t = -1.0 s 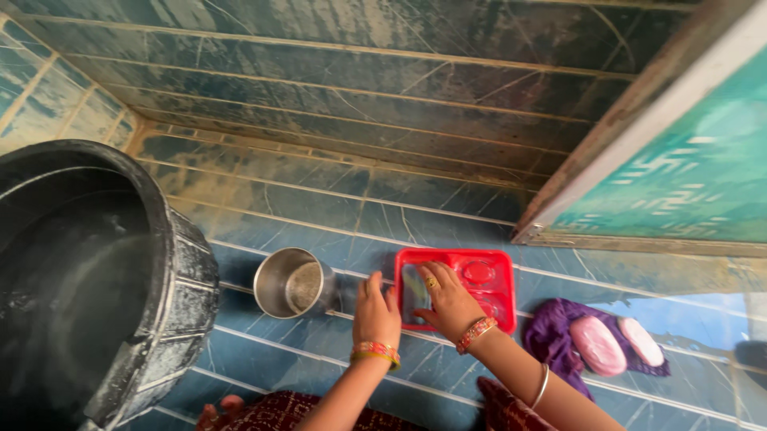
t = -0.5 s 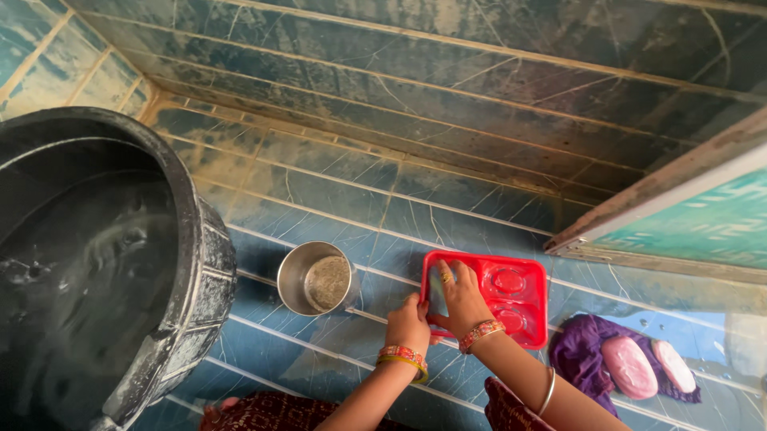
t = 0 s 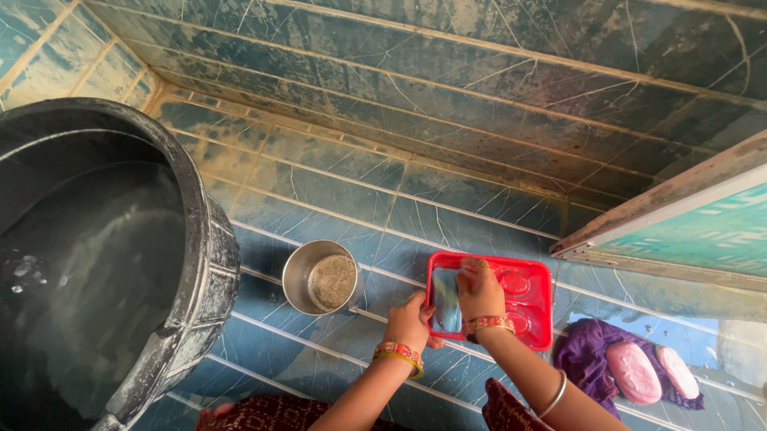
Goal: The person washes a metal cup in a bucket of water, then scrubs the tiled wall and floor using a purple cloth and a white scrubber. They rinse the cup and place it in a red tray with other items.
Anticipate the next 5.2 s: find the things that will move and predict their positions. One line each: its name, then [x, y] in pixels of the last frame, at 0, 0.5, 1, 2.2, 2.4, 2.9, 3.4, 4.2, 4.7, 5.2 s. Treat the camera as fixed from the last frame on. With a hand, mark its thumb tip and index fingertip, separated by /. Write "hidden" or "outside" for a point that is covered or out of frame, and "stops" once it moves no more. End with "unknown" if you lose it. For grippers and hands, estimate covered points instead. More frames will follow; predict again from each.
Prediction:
red plastic soap tray: [490, 300] [490, 300] [490, 300] [490, 300] [490, 300] [509, 289] [525, 216] [429, 336] [425, 266] [414, 218]
blue soap bar: [446, 299] [450, 306] [584, 297] [605, 351] [600, 362] [600, 362] [600, 362] hidden hidden hidden
left hand: [423, 316]/[434, 296] [433, 308]/[432, 295] [434, 284]/[424, 283] [505, 300]/[504, 294] [440, 273]/[417, 264] [451, 270]/[440, 274] [425, 188]/[429, 194] [287, 157]/[288, 106] [288, 168]/[287, 137] [241, 178]/[277, 112]
right hand: [461, 273]/[466, 262] [446, 288]/[457, 274] [598, 262]/[561, 252] [590, 351]/[626, 325] [646, 343]/[629, 326] [596, 324]/[594, 352] [612, 218]/[595, 230] [367, 373]/[348, 292] [459, 302]/[402, 271] [479, 264]/[420, 247]

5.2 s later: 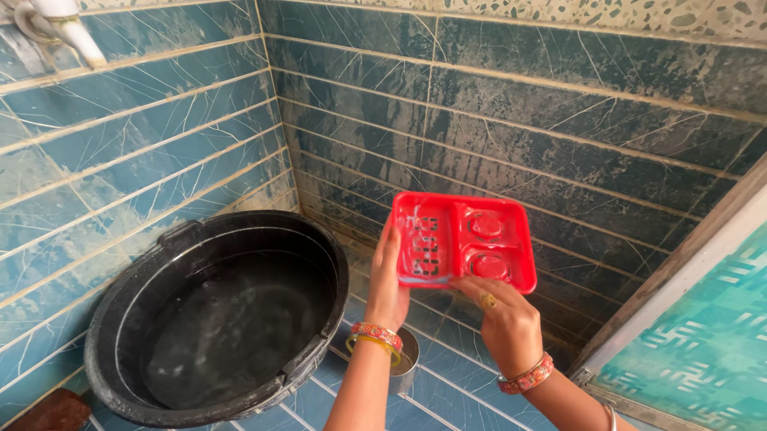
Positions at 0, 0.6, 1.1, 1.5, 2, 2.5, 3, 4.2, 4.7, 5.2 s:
red plastic soap tray: [463, 242] [438, 279] [476, 305] [424, 273] [434, 271] [421, 268] [433, 278] [466, 293] [464, 299] [489, 307]
left hand: [390, 232]/[401, 214] [428, 265]/[453, 273] [430, 273]/[461, 270] [368, 246]/[420, 232] [384, 250]/[433, 238] [368, 250]/[412, 236] [389, 246]/[432, 236] [444, 275]/[466, 266] [424, 265]/[465, 265] [452, 261]/[451, 236]
right hand: [485, 296]/[459, 276] [442, 302]/[445, 289] [438, 297]/[445, 253] [413, 358]/[406, 291] [404, 348]/[408, 295] [444, 367]/[428, 340] [485, 329]/[463, 293] [479, 336]/[464, 284] [497, 306]/[486, 272] [518, 276]/[527, 260]

